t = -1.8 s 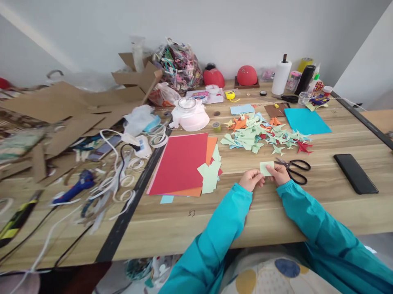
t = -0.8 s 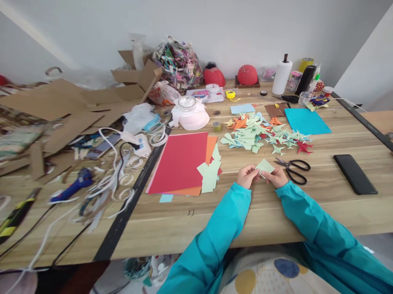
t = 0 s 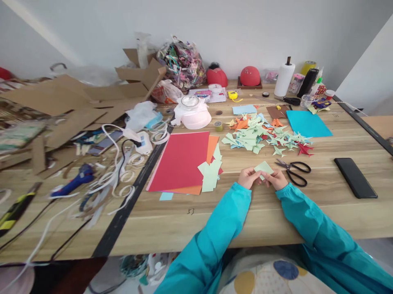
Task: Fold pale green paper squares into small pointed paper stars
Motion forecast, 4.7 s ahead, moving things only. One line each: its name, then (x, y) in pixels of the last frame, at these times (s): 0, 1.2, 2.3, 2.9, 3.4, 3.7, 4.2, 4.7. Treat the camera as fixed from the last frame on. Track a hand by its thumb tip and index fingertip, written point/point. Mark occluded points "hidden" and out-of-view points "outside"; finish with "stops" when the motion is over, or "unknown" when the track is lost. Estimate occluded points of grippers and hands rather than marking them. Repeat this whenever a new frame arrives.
pale green paper square: (264, 169) (261, 173) (259, 172) (260, 174) stops
left hand: (264, 172)/(261, 174) (258, 166)/(256, 178) (259, 168)/(260, 164) (260, 169)/(262, 167) (262, 171)/(262, 171) (262, 171)/(262, 170) (261, 170)/(260, 171) (260, 168)/(257, 174)
right hand: (262, 174)/(264, 183) (261, 177)/(265, 185) (266, 168)/(262, 179) stops

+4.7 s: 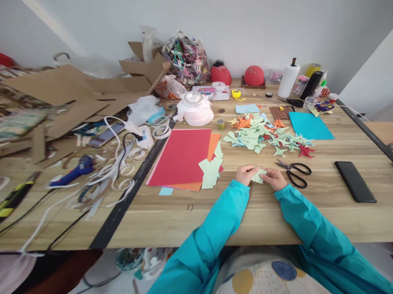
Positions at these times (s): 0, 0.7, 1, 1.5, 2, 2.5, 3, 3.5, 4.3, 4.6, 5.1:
right hand: (259, 176)/(261, 178) (259, 177)/(261, 178) (258, 178)/(260, 178) (260, 175)/(262, 179) (260, 175)/(263, 179) (259, 176)/(263, 180) (260, 178)/(262, 181) (260, 177)/(263, 182) (261, 176)/(263, 178) (266, 167)/(267, 171) (266, 168)/(267, 173)

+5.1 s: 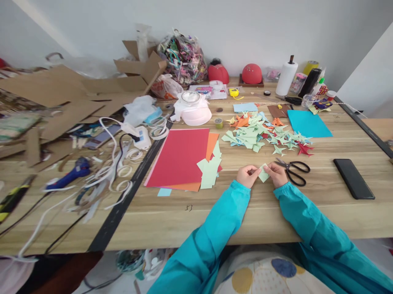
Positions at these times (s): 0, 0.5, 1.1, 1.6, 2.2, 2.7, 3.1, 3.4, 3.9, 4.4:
left hand: (262, 169)/(259, 173) (264, 172)/(261, 175) (266, 173)/(263, 177) (268, 176)/(265, 180) (266, 173)/(260, 180) (268, 173)/(263, 180) (269, 174)/(264, 179) (268, 173)/(263, 178) (270, 176)/(264, 181) (269, 175)/(267, 179)
right hand: (264, 167)/(266, 172) (266, 166)/(269, 173) (267, 164)/(267, 172) (267, 166)/(270, 174) (271, 163)/(269, 171) (265, 167)/(265, 173) (269, 163)/(266, 174) (265, 167)/(264, 174) stops

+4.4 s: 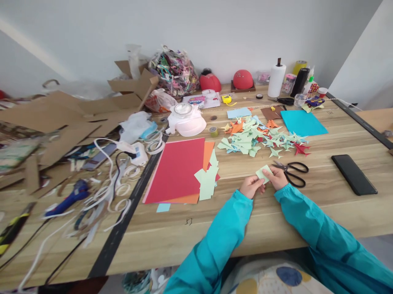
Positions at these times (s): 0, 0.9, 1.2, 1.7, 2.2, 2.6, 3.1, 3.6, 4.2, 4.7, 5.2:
pale green paper square: (264, 173) (261, 178) (260, 176) (260, 178) (262, 180) (260, 178) (257, 174) (255, 180) (254, 175) (258, 169) (253, 169)
left hand: (267, 179)/(266, 183) (262, 177)/(257, 182) (259, 174)/(254, 180) (258, 173)/(254, 181) (261, 175)/(255, 183) (264, 178)/(261, 181) (259, 175)/(258, 178) (259, 176)/(253, 182) (249, 168)/(251, 172) (261, 176)/(259, 170) (250, 169)/(250, 168)
right hand: (262, 170)/(262, 176) (261, 173)/(259, 181) (262, 172)/(263, 182) (260, 173)/(262, 181) (261, 173)/(265, 182) (261, 172)/(264, 182) (257, 180)/(256, 183) (253, 187)/(259, 190) (258, 177)/(261, 184) (261, 175)/(261, 178) (258, 179)/(255, 175)

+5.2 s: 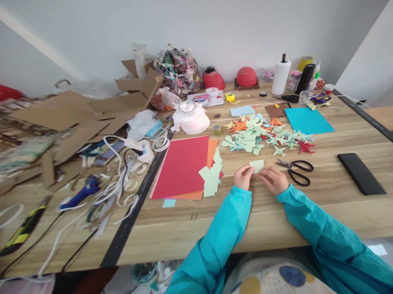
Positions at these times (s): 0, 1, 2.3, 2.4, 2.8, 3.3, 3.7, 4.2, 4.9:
pale green paper square: (257, 167) (261, 167) (266, 169) (266, 169) (264, 169) (262, 168) (264, 169) (265, 168) (261, 171)
left hand: (254, 167)/(254, 166) (260, 171)/(257, 167) (266, 175)/(264, 174) (266, 175)/(264, 174) (269, 176)/(266, 179) (267, 174)/(264, 178) (268, 175)/(265, 178) (266, 176)/(268, 174) (269, 176)/(269, 181)
right hand: (262, 177)/(259, 173) (264, 173)/(264, 171) (267, 168)/(272, 169) (267, 168)/(272, 169) (266, 170)/(271, 169) (267, 169)/(270, 168) (267, 169)/(271, 169) (269, 167)/(272, 168) (266, 171)/(268, 171)

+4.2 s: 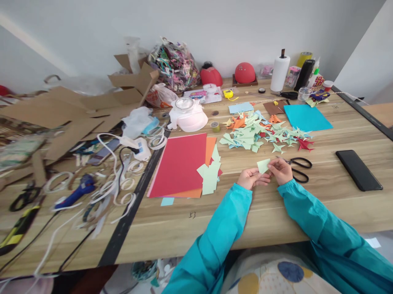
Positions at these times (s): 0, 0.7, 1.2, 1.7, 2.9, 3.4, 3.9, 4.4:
pale green paper square: (263, 166) (260, 168) (261, 169) (262, 170) (257, 173) (261, 170) stops
left hand: (265, 174)/(267, 172) (267, 173)/(268, 178) (266, 172)/(267, 181) (268, 177)/(268, 183) (260, 179)/(259, 185) (260, 178)/(258, 184) (262, 179)/(259, 184) (262, 177)/(262, 184)
right hand: (267, 165)/(270, 165) (264, 169)/(267, 168) (263, 171)/(265, 179) (263, 172)/(268, 184) (256, 174)/(261, 186) (261, 170)/(269, 181) (257, 174)/(261, 185) (260, 171)/(269, 183)

